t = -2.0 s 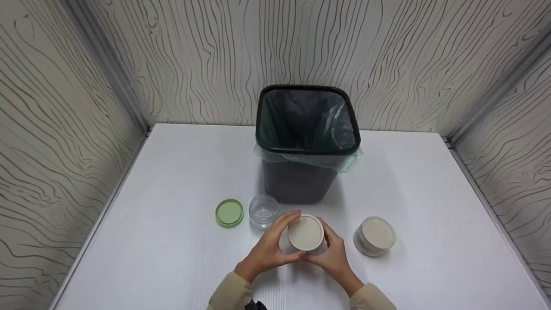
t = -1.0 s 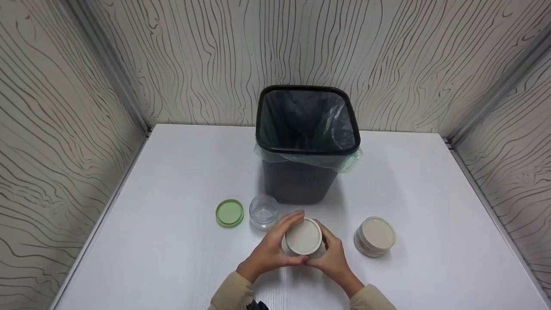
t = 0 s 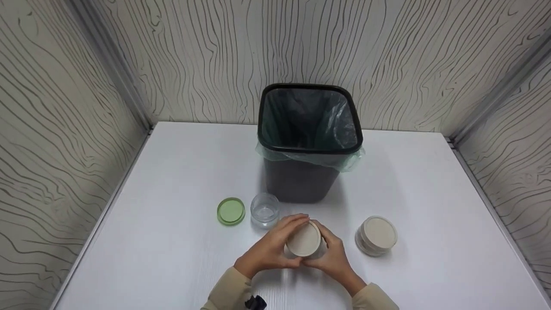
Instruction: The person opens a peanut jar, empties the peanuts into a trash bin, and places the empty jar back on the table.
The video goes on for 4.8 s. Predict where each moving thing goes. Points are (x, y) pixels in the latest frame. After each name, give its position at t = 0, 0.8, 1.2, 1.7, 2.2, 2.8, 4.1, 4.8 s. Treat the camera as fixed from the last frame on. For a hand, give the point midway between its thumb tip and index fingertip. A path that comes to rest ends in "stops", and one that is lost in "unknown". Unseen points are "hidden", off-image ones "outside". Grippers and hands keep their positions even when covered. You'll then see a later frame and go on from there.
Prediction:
clear plastic jar: (307, 246) (308, 246) (309, 246) (310, 246) (311, 246) (314, 243) (321, 236) (329, 232)
right hand: (311, 246) (312, 247) (309, 248) (308, 249) (309, 248) (310, 248) (324, 242) (335, 238)

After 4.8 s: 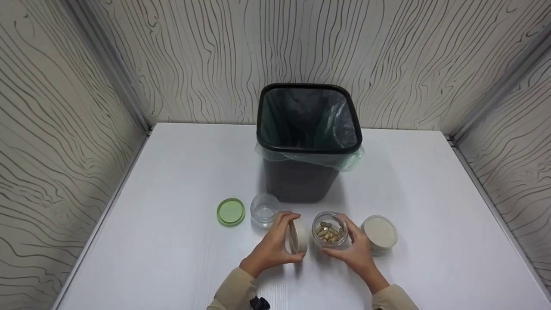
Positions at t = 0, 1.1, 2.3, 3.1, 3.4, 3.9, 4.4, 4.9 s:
clear plastic jar: (329, 232) (336, 228) (337, 227) (337, 228) (337, 228) (338, 227) stops
beige jar lid: (297, 236) (302, 231) (305, 226) stops
peanuts in shells: (328, 233) (335, 230) (336, 229) (337, 229) (337, 229) (337, 229) stops
left hand: (308, 242) (313, 236) (311, 231) (310, 230) (309, 231) (310, 231) (311, 225) (304, 218)
right hand: (335, 238) (344, 236) (345, 234) (345, 235) (345, 235) (346, 234) stops

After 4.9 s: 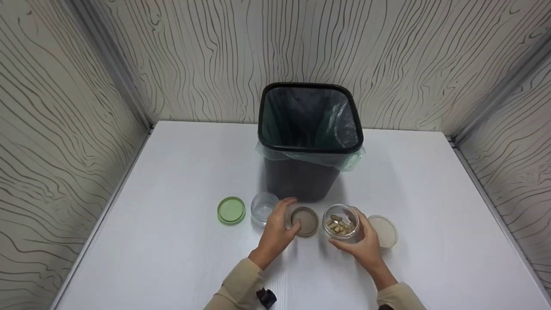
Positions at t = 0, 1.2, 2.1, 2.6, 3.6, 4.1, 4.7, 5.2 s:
clear plastic jar: (341, 224) (343, 221) (345, 219) (350, 215) (363, 199) (379, 186) (385, 174) (391, 161)
peanuts in shells: (340, 226) (343, 224) (344, 221) (349, 216) (362, 201) (377, 189) (383, 176) (388, 164)
left hand: (304, 217) (285, 201) (269, 168) (266, 153) (268, 140) stops
right hand: (346, 230) (351, 228) (351, 225) (355, 221) (368, 206) (383, 195) (390, 182) (396, 171)

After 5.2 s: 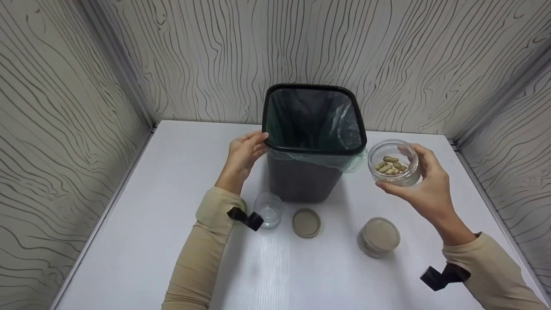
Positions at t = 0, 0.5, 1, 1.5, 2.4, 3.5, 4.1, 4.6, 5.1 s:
clear plastic jar: (394, 164) (393, 150) (390, 140) (383, 129) (379, 123) (376, 119) stops
peanuts in shells: (391, 166) (389, 152) (390, 143) (389, 137) (385, 131) hidden hidden hidden (369, 123)
right hand: (399, 174) (398, 159) (394, 149) (386, 137) (384, 130) (380, 124) stops

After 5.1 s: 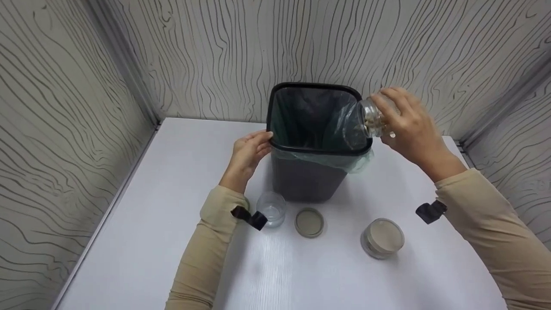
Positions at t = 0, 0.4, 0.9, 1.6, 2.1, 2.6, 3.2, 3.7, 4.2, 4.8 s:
clear plastic jar: (380, 116) (375, 119) (373, 117) (369, 118) (367, 119) (365, 120) (363, 120) (360, 122) (354, 122) (354, 120)
peanuts in shells: (375, 123) (370, 126) (360, 131) hidden hidden hidden hidden hidden hidden hidden
right hand: (383, 122) (382, 117) (379, 116) (374, 119) (371, 120) (370, 118) (370, 121) (367, 121) (357, 126) (355, 128)

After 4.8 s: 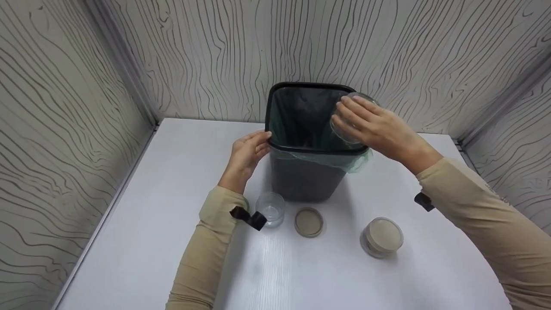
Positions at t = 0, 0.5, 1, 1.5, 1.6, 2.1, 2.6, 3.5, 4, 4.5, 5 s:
clear plastic jar: (352, 119) (355, 123) (359, 124) (364, 123) (364, 123) (367, 125) (369, 130) (369, 144) (366, 158) (361, 170) (356, 180)
right hand: (353, 127) (360, 127) (364, 126) (368, 124) (369, 126) (374, 130) (378, 136) (378, 153) (375, 165) (371, 179) (365, 188)

